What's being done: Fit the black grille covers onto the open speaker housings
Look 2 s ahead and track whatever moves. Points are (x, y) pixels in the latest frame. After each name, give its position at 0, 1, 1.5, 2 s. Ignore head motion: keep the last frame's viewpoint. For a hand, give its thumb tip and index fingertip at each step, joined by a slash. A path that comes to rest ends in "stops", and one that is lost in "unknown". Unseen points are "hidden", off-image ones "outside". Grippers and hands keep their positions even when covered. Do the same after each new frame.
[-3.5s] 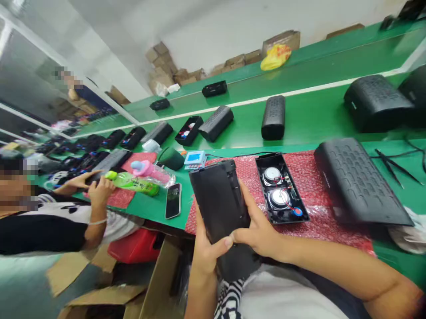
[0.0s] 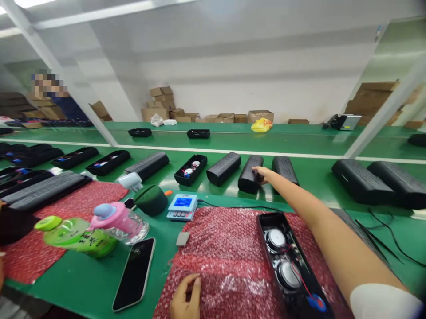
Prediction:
assembled black speaker: (251, 174) (263, 175) stops
open black speaker housing: (288, 263) (288, 263) (288, 263) (303, 277)
open black speaker housing: (191, 169) (200, 165) (193, 163) (209, 277)
left hand: (198, 277)/(198, 276) (201, 175)/(195, 171) (191, 160)/(186, 159) outside/(201, 313)
right hand: (251, 168)/(252, 170) (351, 300)/(336, 266) (347, 285)/(342, 261) outside

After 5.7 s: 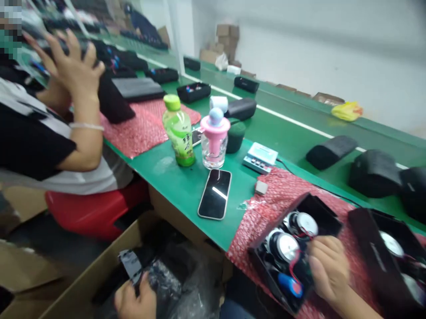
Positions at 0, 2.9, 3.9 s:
open black speaker housing: (294, 248) (308, 246) (304, 264)
left hand: (148, 268)/(141, 284) (300, 287)/(285, 250) (290, 291)/(244, 249)

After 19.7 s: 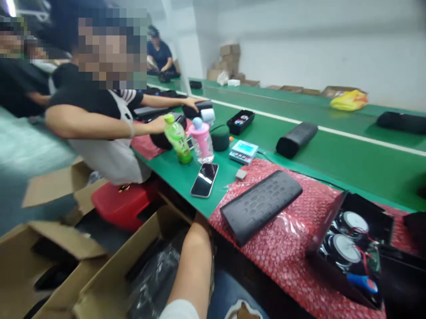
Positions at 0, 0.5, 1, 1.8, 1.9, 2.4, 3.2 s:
open black speaker housing: (351, 248) (351, 248) (351, 248) (365, 249) (365, 256) (405, 299) (369, 289)
black grille cover: hidden hidden outside outside outside outside (359, 256)

